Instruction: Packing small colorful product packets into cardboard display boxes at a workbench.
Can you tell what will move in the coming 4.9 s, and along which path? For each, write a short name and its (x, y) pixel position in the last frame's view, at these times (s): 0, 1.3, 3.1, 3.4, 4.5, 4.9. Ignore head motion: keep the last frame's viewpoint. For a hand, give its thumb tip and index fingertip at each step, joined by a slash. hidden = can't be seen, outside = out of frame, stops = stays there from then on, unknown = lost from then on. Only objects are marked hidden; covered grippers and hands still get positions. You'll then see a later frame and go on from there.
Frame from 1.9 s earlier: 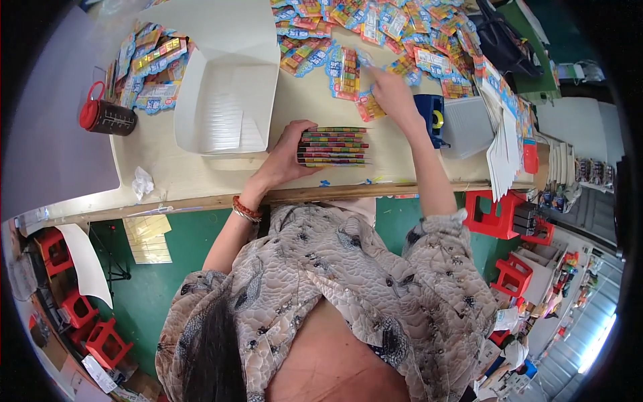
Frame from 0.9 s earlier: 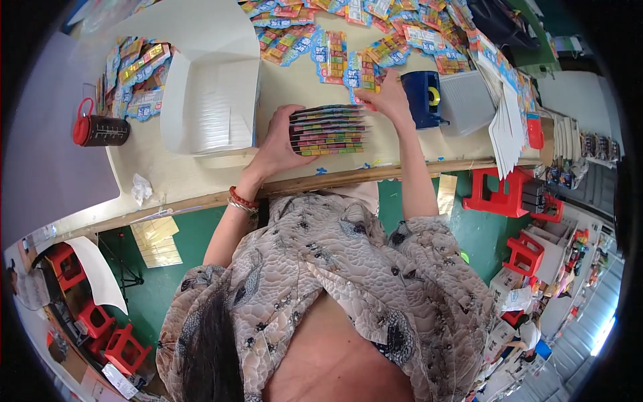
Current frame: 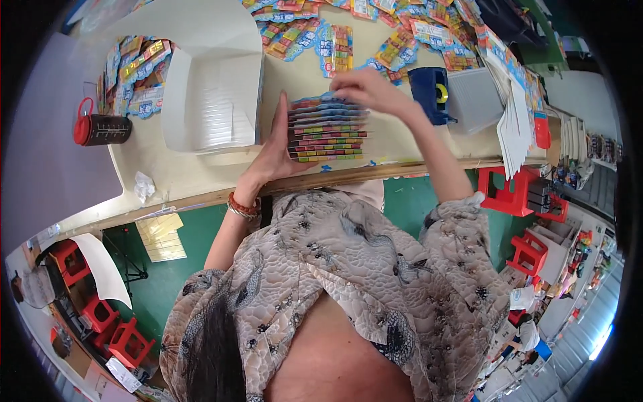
left hand: (318, 159)/(286, 95) (321, 151)/(287, 82) (318, 150)/(285, 82) unknown
right hand: (339, 94)/(333, 86) (378, 111)/(370, 93) (367, 115)/(366, 97) (369, 114)/(369, 96) (359, 155)/(363, 94) (350, 146)/(366, 88)

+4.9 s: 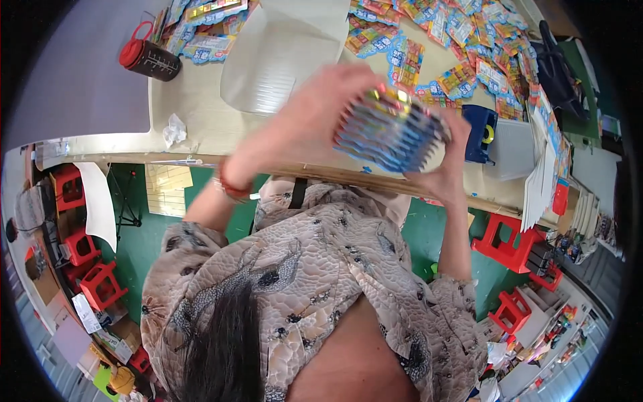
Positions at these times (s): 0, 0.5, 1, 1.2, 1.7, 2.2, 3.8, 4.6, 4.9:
stack of colorful packets: (388, 131) (302, 72) (312, 87) (307, 85) (313, 82) (319, 100) (285, 48) stops
white cardboard display box: (281, 60) (281, 60) (281, 60) (281, 60) (281, 60) (304, 66) (275, 26) stops
stack of colorful packets: hidden hidden hidden hidden hidden hidden (397, 23) (387, 100) (379, 115)
left hand: (358, 155)/(382, 80) (281, 102)/(284, 33) (295, 112)/(300, 51) (300, 100)/(297, 50) (292, 106)/(299, 54) (298, 128)/(306, 69) (390, 21)/(381, 20) (378, 94)/(369, 83) (367, 89)/(366, 85)
right hand: (401, 159)/(438, 110) (327, 112)/(336, 40) (333, 103)/(339, 96) (333, 102)/(339, 100) (331, 102)/(334, 97) (350, 75)/(354, 56) (397, 28)/(409, 19) (421, 109)/(423, 99) (402, 127)/(407, 118)

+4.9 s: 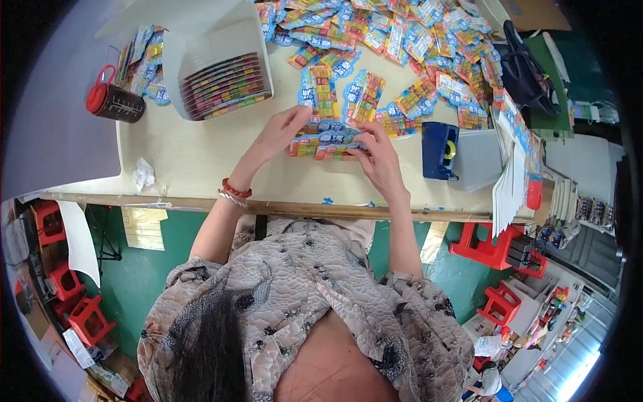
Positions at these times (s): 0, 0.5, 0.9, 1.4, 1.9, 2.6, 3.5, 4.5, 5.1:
stack of colorful packets: (328, 142) (318, 145) (314, 152) (321, 149) (322, 143) (320, 152) (318, 156) (321, 152) (324, 150)
colorful product packet: (318, 90) (318, 90) (321, 107) (322, 131) hidden hidden hidden hidden hidden
colorful product packet: hidden hidden hidden (357, 25) (350, 27) (344, 128) hidden hidden hidden
colorful product packet: hidden hidden hidden hidden hidden hidden (360, 36) (355, 68) (342, 116)
left hand: (313, 117)/(314, 111) (313, 161)/(310, 126) (302, 163)/(301, 141) (305, 154)/(298, 129) (304, 161)/(301, 130) (303, 161)/(302, 128) (299, 174)/(301, 142) (307, 171)/(304, 141) (309, 166)/(308, 131)
right hand: (353, 152)/(356, 142) (335, 137)/(343, 123) (335, 88)/(305, 72) (336, 134)/(341, 132) (335, 44)/(359, 40) (323, 112)/(317, 103) (352, 18)/(386, 1) (372, 79)/(385, 58) (360, 123)/(369, 100)

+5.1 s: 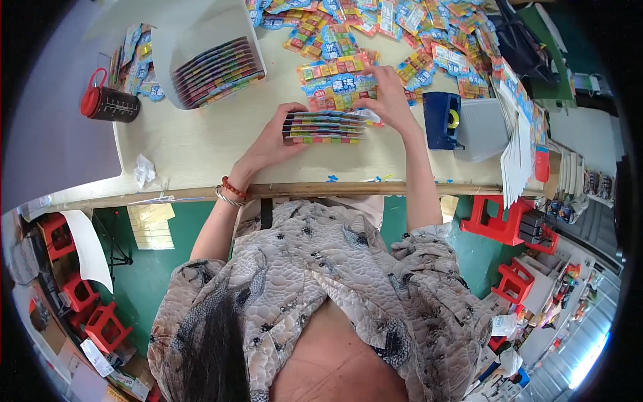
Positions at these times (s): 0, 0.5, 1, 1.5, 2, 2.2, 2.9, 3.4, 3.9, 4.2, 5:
stack of colorful packets: (323, 128) (325, 128) (326, 126) (324, 131) (317, 140) (316, 143) (321, 137) (321, 138) (321, 140) (322, 136) (328, 129)
colorful product packet: (340, 92) (330, 109) hidden hidden hidden hidden hidden hidden hidden hidden hidden
colorful product packet: (368, 117) (368, 117) (368, 117) (368, 117) (367, 101) (368, 102) hidden hidden hidden hidden hidden
colorful product packet: (332, 69) (332, 69) (332, 69) (332, 69) (332, 69) (332, 69) (326, 75) (372, 90) (361, 87) (319, 110) hidden
colorful product packet: (339, 42) (339, 42) (339, 42) (339, 42) (339, 42) (339, 42) (339, 42) (339, 42) (339, 42) (339, 42) (330, 85)
left hand: (310, 146)/(305, 110) (310, 146)/(301, 91) (308, 145)/(294, 91) (308, 148)/(300, 99) (302, 156)/(299, 120) (302, 159)/(303, 121) (308, 161)/(299, 113) (303, 161)/(301, 118) (305, 161)/(302, 117) (310, 157)/(290, 97) (316, 162)/(290, 94)
right hand: (358, 98)/(365, 74) (360, 109)/(354, 104) (363, 126)/(360, 110) (364, 123)/(359, 114) (388, 104)/(385, 95) (396, 79)/(383, 70) (343, 79)/(333, 54) (390, 83)/(367, 69) (346, 82)/(332, 63) (294, 113)/(296, 105) (361, 93)/(362, 91)

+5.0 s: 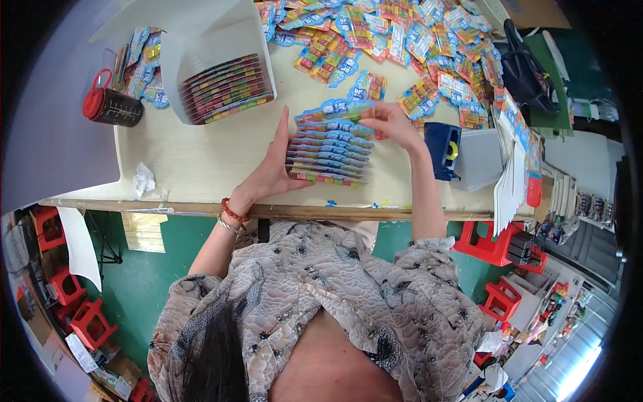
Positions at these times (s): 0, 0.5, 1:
colorful product packet: (336, 112) (330, 123) (331, 135)
colorful product packet: (353, 27) (357, 27) (362, 44)
left hand: (315, 185)/(294, 116) (311, 183)/(310, 126) (308, 186)/(308, 131)
right hand: (364, 119)/(365, 117) (355, 35)/(376, 25) (361, 54)/(370, 48)

